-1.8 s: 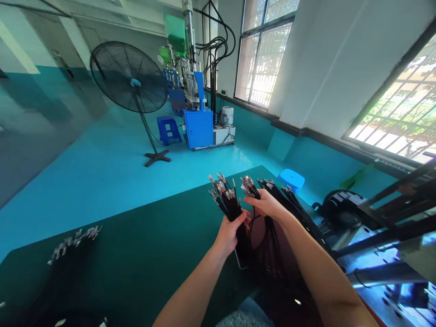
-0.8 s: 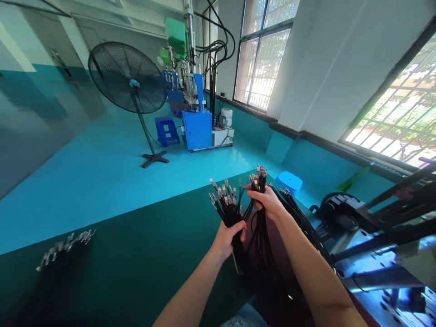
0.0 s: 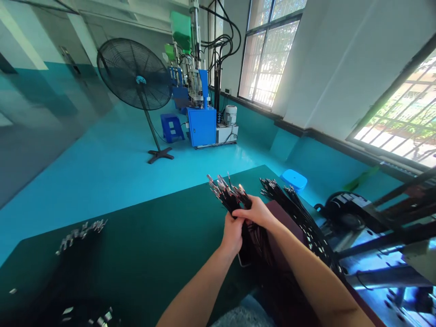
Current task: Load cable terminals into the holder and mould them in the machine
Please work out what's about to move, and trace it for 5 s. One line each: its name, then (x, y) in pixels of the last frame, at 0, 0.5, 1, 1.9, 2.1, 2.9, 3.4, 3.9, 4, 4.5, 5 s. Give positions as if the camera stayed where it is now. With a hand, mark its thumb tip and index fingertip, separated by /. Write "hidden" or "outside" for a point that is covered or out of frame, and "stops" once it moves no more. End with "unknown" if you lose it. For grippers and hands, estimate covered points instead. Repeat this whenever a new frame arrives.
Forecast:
long bundle of black cables with metal terminals: (255, 234) (258, 234) (264, 235) (274, 240) (276, 242) (265, 239) (266, 240) (274, 239) (279, 236) (263, 241) (258, 241)
left hand: (248, 209)/(244, 207) (250, 209)/(246, 204) (245, 204)/(241, 204) (247, 198)/(249, 198) (248, 196)/(249, 201) (247, 203)/(246, 203) (241, 202)/(239, 204) (235, 201)/(231, 203) (241, 203)/(237, 206) (242, 203)/(239, 201) (248, 227)/(244, 234)
right hand: (233, 211)/(238, 204) (243, 203)/(250, 205) (252, 205)/(258, 211) (261, 204)/(262, 206) (260, 208)/(262, 206) (246, 220)/(244, 206) (250, 216)/(246, 213) (268, 194)/(268, 199) (270, 190)/(269, 196) (244, 211)/(242, 203) (242, 205)/(241, 199)

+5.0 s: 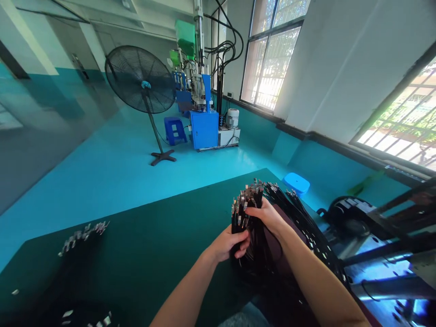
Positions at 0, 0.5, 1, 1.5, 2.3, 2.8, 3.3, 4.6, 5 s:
long bundle of black cables with metal terminals: (259, 247) (253, 242) (248, 247) (243, 251) (246, 252) (247, 250) (249, 248) (246, 238) (256, 237)
left hand: (249, 232)/(244, 239) (234, 219)/(233, 220) (227, 214)/(226, 216) (225, 215)/(219, 210) (224, 211)/(222, 210) (235, 220)/(230, 220) (232, 213)/(229, 216) (227, 192)/(225, 191) (240, 194)/(238, 195)
right hand: (243, 209)/(242, 204) (244, 204)/(244, 203) (230, 219)/(230, 217) (225, 225)/(225, 220) (230, 220)/(225, 220) (233, 212)/(235, 214) (236, 209)/(240, 210) (231, 208)/(230, 201) (246, 199)/(247, 197)

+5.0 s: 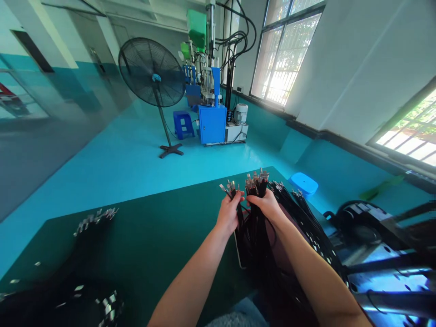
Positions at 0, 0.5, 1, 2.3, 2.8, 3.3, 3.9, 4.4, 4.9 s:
long bundle of black cables with metal terminals: (256, 236) (261, 239) (270, 252) (220, 254) (131, 251) (66, 285) outside (5, 313) (37, 298)
left hand: (242, 191)/(241, 192) (235, 182)/(240, 190) (247, 193)/(246, 185) unknown
right hand: (249, 197)/(250, 195) (250, 199)/(247, 191) (246, 200)/(248, 190) (299, 203)/(298, 206) (232, 173)/(231, 173) unknown

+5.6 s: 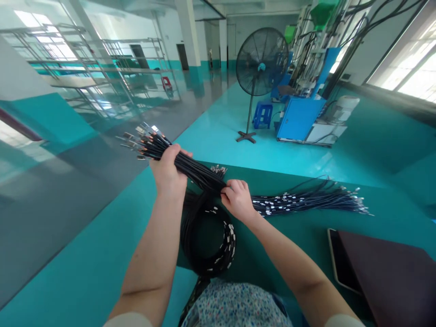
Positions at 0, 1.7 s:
right hand: (225, 193)/(224, 194) (304, 197)/(301, 197)

